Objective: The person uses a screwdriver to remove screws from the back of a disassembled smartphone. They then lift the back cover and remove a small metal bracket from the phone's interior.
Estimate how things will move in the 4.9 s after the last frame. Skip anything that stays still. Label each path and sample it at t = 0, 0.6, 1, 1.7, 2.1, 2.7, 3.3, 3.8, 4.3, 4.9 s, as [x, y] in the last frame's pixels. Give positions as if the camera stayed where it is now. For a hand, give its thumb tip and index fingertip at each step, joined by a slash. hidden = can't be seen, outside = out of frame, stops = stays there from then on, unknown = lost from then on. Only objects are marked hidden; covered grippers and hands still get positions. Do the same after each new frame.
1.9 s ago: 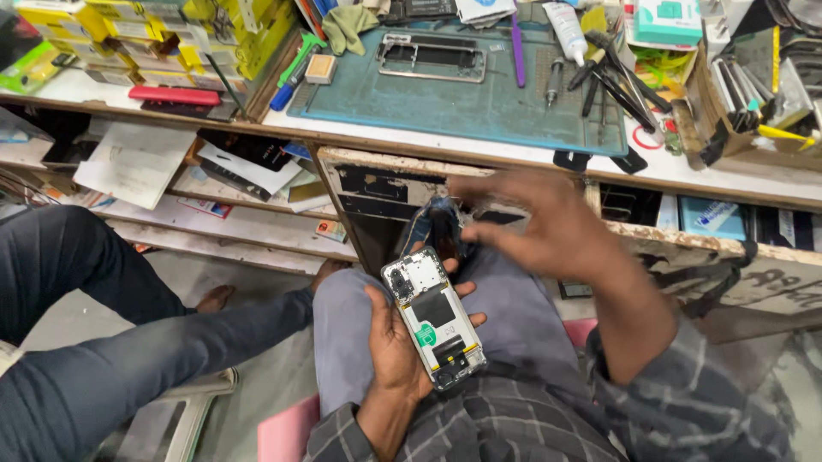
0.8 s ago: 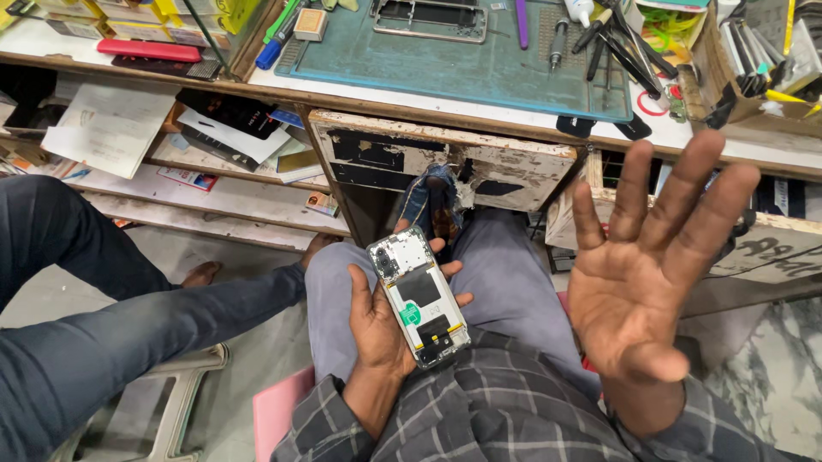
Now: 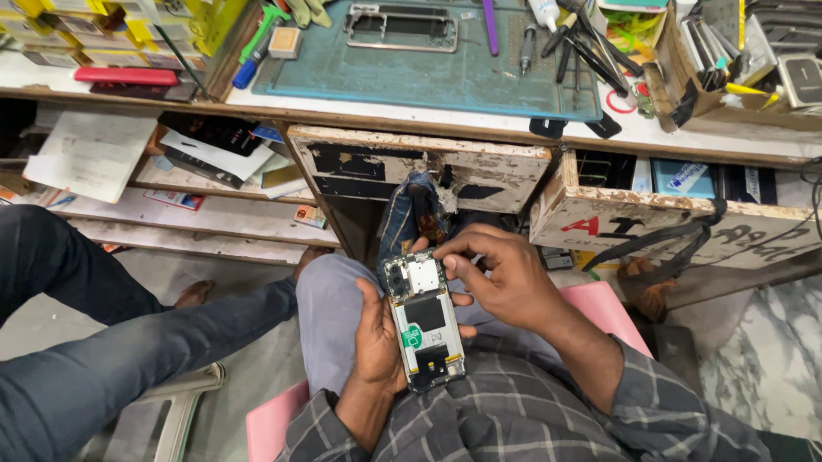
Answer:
silver metal shield plate with black flap: [419, 280] [424, 281] [424, 283] [424, 282] [423, 282] [419, 281] [422, 283] [421, 292] [422, 286] [384, 18]
left hand: [356, 279]/[422, 244] [375, 275]/[432, 245] [375, 276]/[431, 248] [378, 277]/[437, 254] [378, 277]/[439, 255] [371, 275]/[427, 245] [375, 276]/[431, 248] [373, 274]/[427, 246] [368, 279]/[418, 249] [363, 275]/[414, 243]
right hand: [449, 261]/[442, 253] [446, 264]/[446, 259] [447, 264]/[445, 260] [450, 268]/[445, 260] [450, 265]/[445, 261] [446, 267]/[438, 255] [441, 268]/[442, 262] [440, 273]/[441, 270] [444, 268]/[444, 261] outside

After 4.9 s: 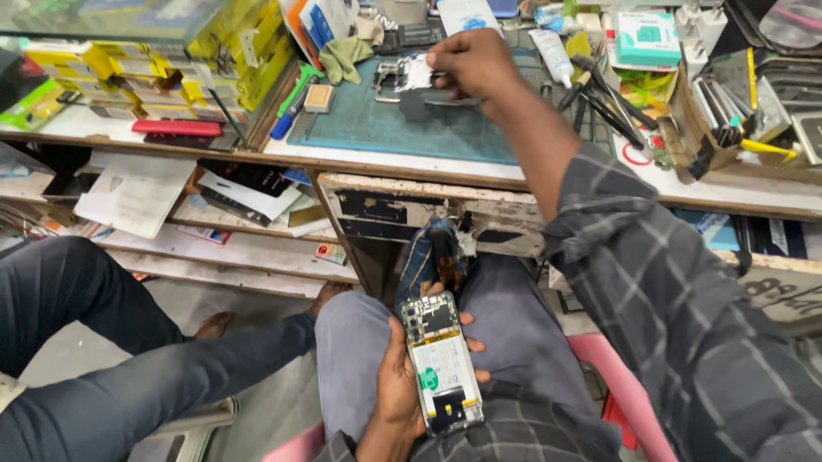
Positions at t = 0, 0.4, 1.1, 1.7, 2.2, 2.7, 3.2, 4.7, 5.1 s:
opened smartphone: [442, 363] [436, 358] [434, 358] [436, 360] [433, 356] [447, 360] [450, 362] [442, 357] [403, 342]
silver metal shield plate with black flap: [410, 80] [395, 83] [399, 98] stops
small black speaker bracket: [451, 412] [447, 406] [447, 406] [450, 409] [452, 404] [460, 408] [462, 409] [458, 402] [431, 379]
left hand: [387, 318]/[437, 285] [384, 315]/[428, 284] [381, 317]/[429, 283] [377, 322]/[428, 283] [371, 323]/[420, 281] [395, 322]/[442, 288] [402, 324]/[445, 286] [389, 321]/[431, 283] [344, 324]/[369, 276]
right hand: [430, 58]/[431, 60] [412, 64]/[415, 67] [408, 83]/[412, 80] [490, 315]/[489, 313] [476, 357]/[479, 363] [466, 337]/[474, 327] [470, 340]/[470, 329] [467, 339]/[459, 321] [454, 340]/[447, 351]

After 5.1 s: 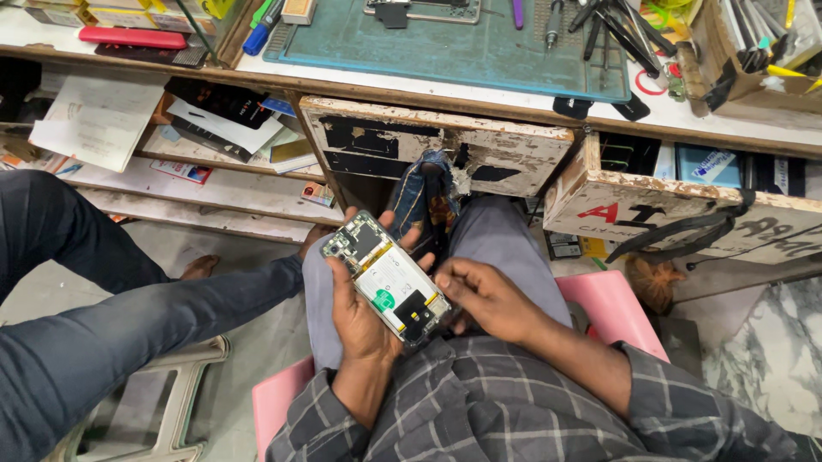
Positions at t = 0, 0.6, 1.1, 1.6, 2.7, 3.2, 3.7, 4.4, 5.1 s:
opened smartphone: [388, 280] [387, 280] [400, 286] [420, 294] [409, 288] stops
small black speaker bracket: [416, 316] [415, 317] [426, 334] [436, 346] [478, 236] [480, 210] [483, 177] [471, 160] [466, 70]
left hand: [326, 259]/[353, 211] [351, 251]/[360, 211] [382, 253]/[390, 220] [407, 256]/[417, 227] [388, 258]/[391, 216] stops
right hand: [440, 279]/[432, 290] [431, 320]/[418, 286] [437, 334]/[429, 316] [446, 337]/[440, 325] [488, 231]/[486, 224] [492, 203]/[492, 194] [495, 171]/[497, 157] [484, 154]/[486, 141] [472, 63]/[477, 47]

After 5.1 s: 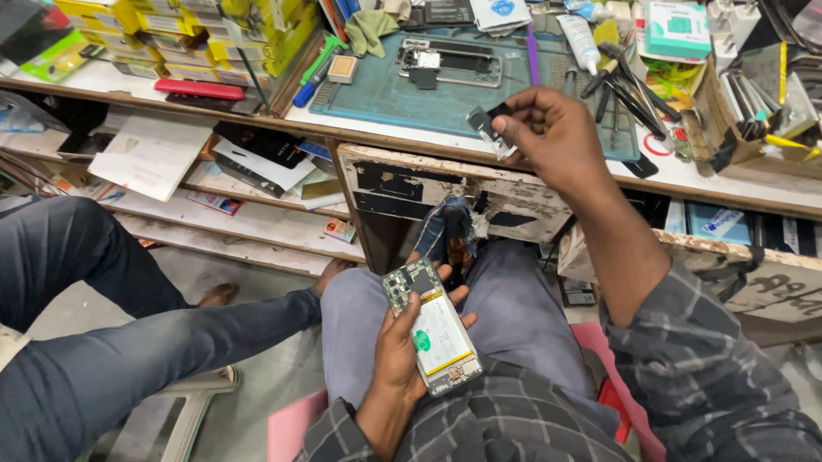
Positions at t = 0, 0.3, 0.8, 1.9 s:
small black speaker bracket: [491, 130] [484, 101] [476, 88] [483, 95]
right hand: [497, 124]/[501, 111] [487, 95]/[492, 81] [483, 90]/[485, 76] [485, 100]/[494, 80]

